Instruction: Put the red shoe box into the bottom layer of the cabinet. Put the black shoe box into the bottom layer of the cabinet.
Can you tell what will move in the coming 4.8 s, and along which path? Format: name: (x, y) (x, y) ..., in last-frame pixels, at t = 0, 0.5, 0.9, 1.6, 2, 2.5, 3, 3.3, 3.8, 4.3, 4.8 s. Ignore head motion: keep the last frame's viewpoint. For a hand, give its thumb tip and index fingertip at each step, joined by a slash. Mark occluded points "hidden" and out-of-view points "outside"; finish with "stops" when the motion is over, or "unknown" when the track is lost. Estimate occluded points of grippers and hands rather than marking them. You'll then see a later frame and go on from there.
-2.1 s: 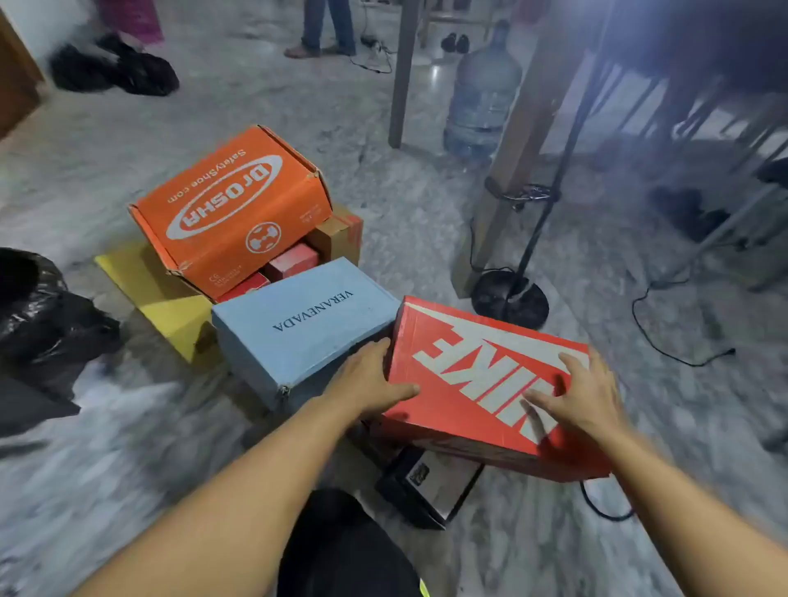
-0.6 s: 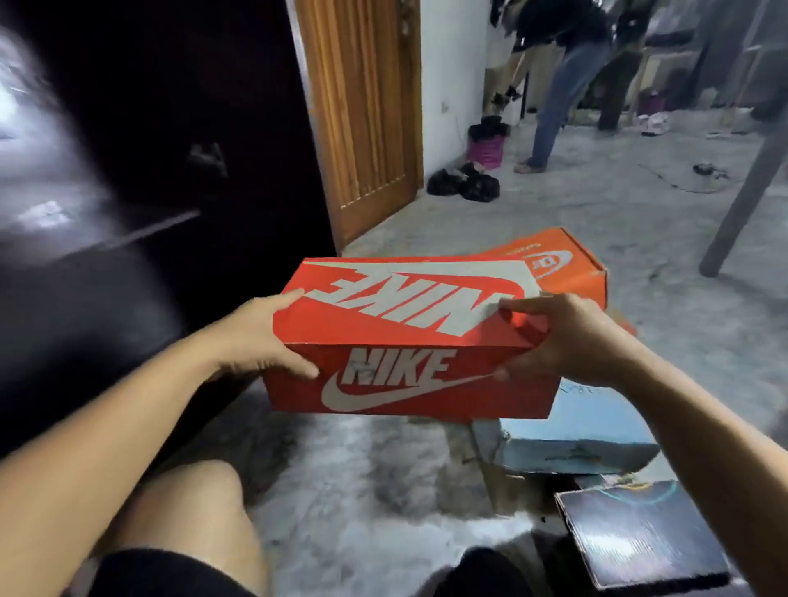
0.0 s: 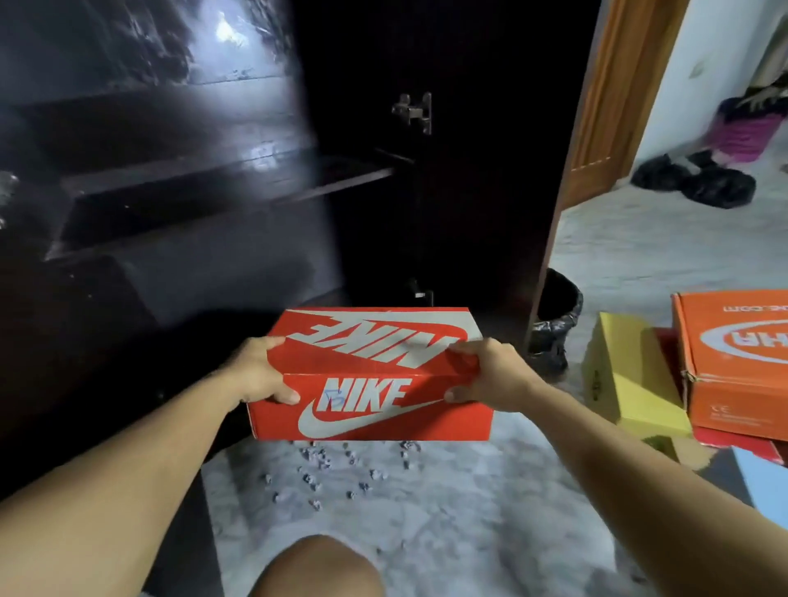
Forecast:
red Nike shoe box: (373, 373) (337, 336) (332, 309) (333, 294) (339, 312) stops
left hand: (299, 406)/(284, 340) (304, 370)/(274, 342) (316, 333)/(289, 312) (312, 324)/(286, 299) (386, 341)/(370, 330) (579, 489)/(558, 439) outside outside outside unknown
right hand: (443, 402)/(446, 351) (386, 337)/(385, 309) (388, 311)/(380, 300) (382, 310)/(374, 278) (433, 325)/(430, 301) (660, 519)/(670, 486) outside outside unknown

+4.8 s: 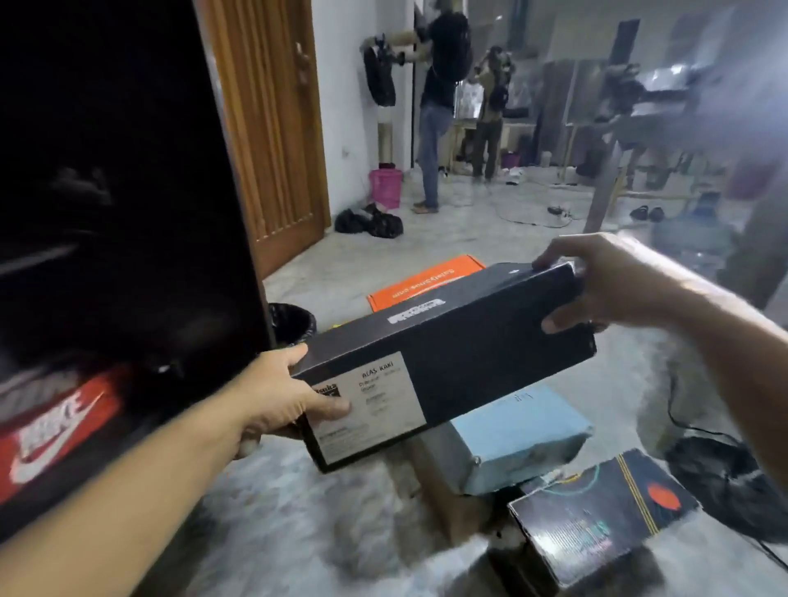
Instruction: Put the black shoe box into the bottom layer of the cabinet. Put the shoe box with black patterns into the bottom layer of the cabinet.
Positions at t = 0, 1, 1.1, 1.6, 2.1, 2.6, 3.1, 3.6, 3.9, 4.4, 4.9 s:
black shoe box with white label: (443, 359) (64, 413) (44, 411) outside outside outside outside stops
black patterned Foamies shoe box: (601, 517) (601, 517) (601, 517) (601, 517) (601, 517) (601, 517) (601, 517) (601, 517) (595, 531) (604, 529) (600, 547)
left hand: (356, 419)/(332, 357) outside outside outside outside outside (174, 424)/(152, 418) (446, 493)/(418, 487) (564, 552)/(523, 555) (558, 551)/(519, 552) outside/(513, 577)
right hand: (548, 337)/(539, 283) (154, 368)/(136, 339) (138, 363)/(119, 337) (91, 359)/(74, 339) (92, 364)/(50, 331) (100, 358)/(73, 332) (224, 378)/(221, 364) (484, 423)/(482, 409) (602, 480)/(610, 470) (673, 559)/(670, 511) (674, 539)/(673, 472)

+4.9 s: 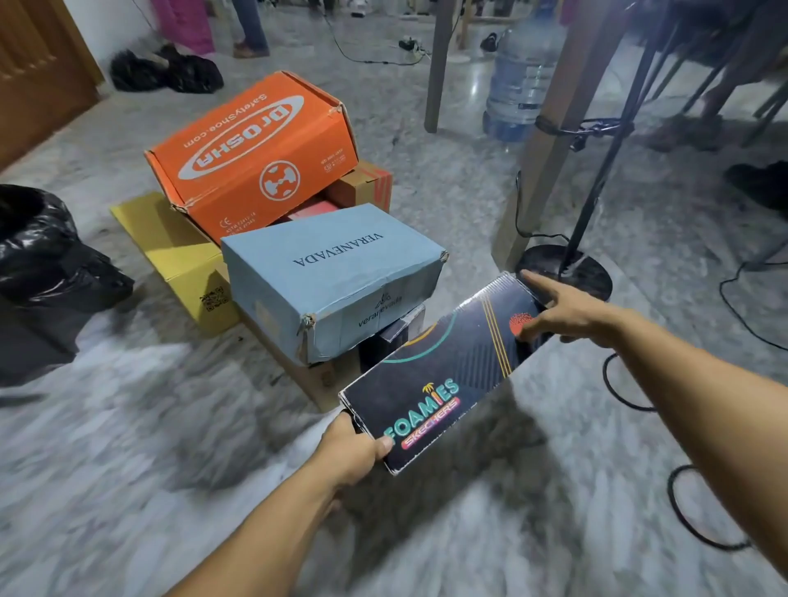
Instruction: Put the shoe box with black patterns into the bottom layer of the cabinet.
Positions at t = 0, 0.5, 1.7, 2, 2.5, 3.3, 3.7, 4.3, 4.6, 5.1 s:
black patterned Foamies shoe box: (446, 369) (538, 256) outside outside outside outside outside outside outside outside
left hand: (388, 445)/(377, 425) (473, 332)/(388, 275) outside unknown
right hand: (518, 334)/(516, 273) (619, 220)/(620, 119) outside/(21, 103) outside outside outside outside outside outside (85, 253)/(86, 243)

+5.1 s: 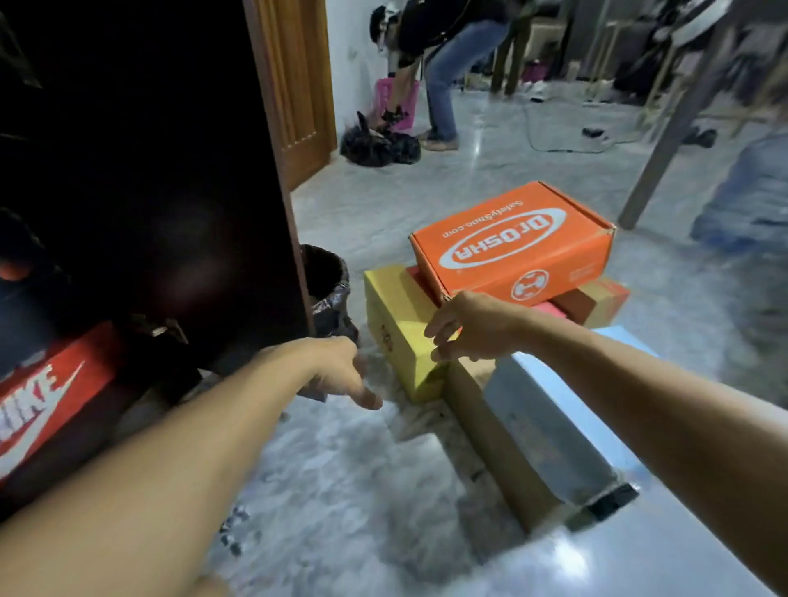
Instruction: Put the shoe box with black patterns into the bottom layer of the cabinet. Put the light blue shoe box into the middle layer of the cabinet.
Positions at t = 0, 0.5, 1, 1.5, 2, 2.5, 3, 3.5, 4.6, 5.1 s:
light blue Veranevada shoe box: (573, 412) (606, 401) (588, 398) (536, 364) (254, 350) outside outside outside outside outside
left hand: (385, 405)/(359, 379) (604, 380)/(506, 369) (566, 411)/(504, 379) (513, 459)/(417, 332) outside unknown
right hand: (435, 355)/(424, 341) (649, 358)/(652, 340) (661, 393)/(657, 346) (658, 370)/(625, 298) (433, 274)/(396, 198) outside outside outside outside outside

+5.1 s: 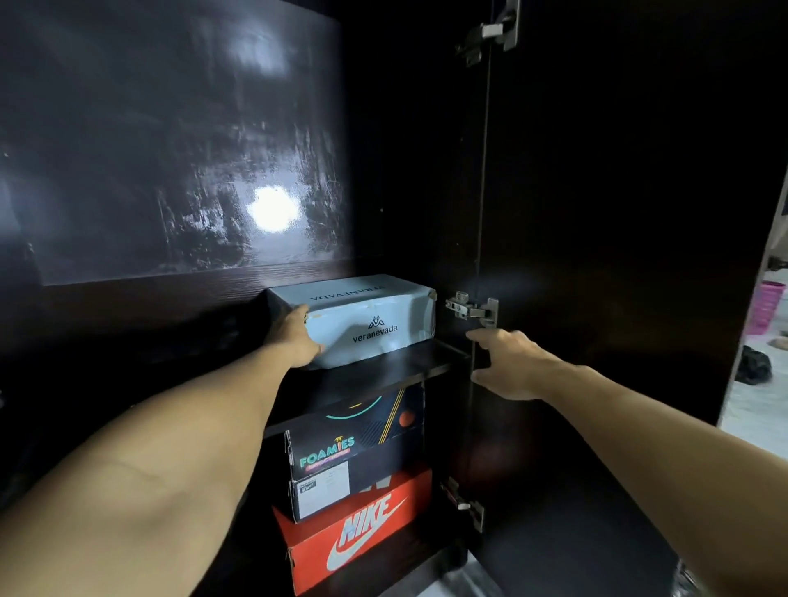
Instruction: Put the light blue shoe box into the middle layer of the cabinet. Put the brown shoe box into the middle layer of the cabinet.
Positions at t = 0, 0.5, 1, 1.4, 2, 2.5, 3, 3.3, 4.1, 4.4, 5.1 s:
light blue Veranevada shoe box: (357, 318) (327, 336) (354, 331) (368, 329) (383, 324) (384, 323) (399, 337) stops
left hand: (324, 348)/(306, 305) (227, 340)/(248, 324) (310, 328)/(270, 312) (343, 298)/(325, 322) (339, 303)/(344, 314) (346, 297)/(335, 315) (426, 318)/(408, 334) (607, 501)/(570, 476) outside outside outside
right hand: (475, 372)/(468, 330) (402, 345)/(401, 297) (385, 363)/(400, 318) (380, 362)/(392, 318) (398, 345)/(381, 313) (421, 350)/(378, 298) (497, 381)/(496, 338) (685, 503)/(667, 447) unknown

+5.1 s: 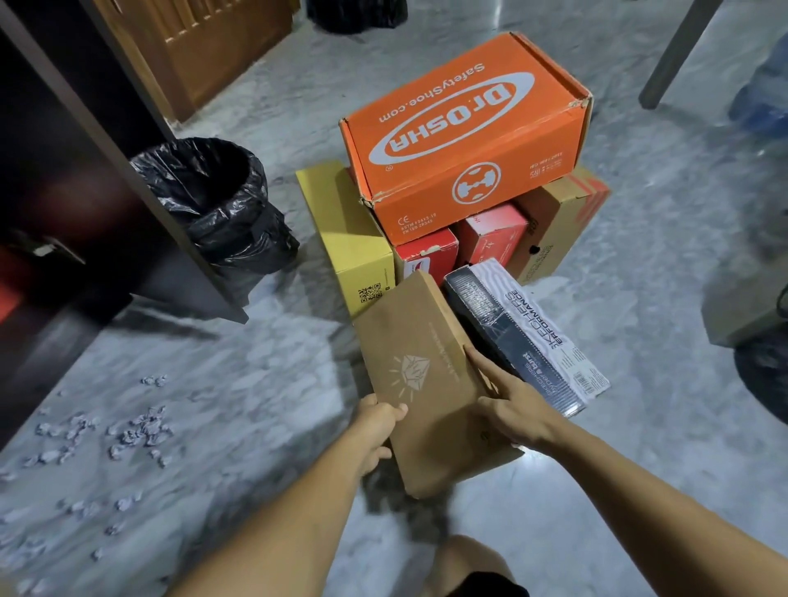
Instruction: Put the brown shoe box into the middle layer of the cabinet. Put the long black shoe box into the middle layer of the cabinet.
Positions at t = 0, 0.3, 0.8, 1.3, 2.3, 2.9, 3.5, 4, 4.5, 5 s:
brown cardboard shoe box: (433, 382) (436, 367) (350, 327) outside outside outside outside outside hidden hidden
left hand: (404, 408)/(401, 400) (398, 402)/(387, 381) (290, 509)/(250, 322) unknown
right hand: (479, 402)/(462, 342) (471, 395)/(467, 317) (417, 461)/(384, 274) unknown

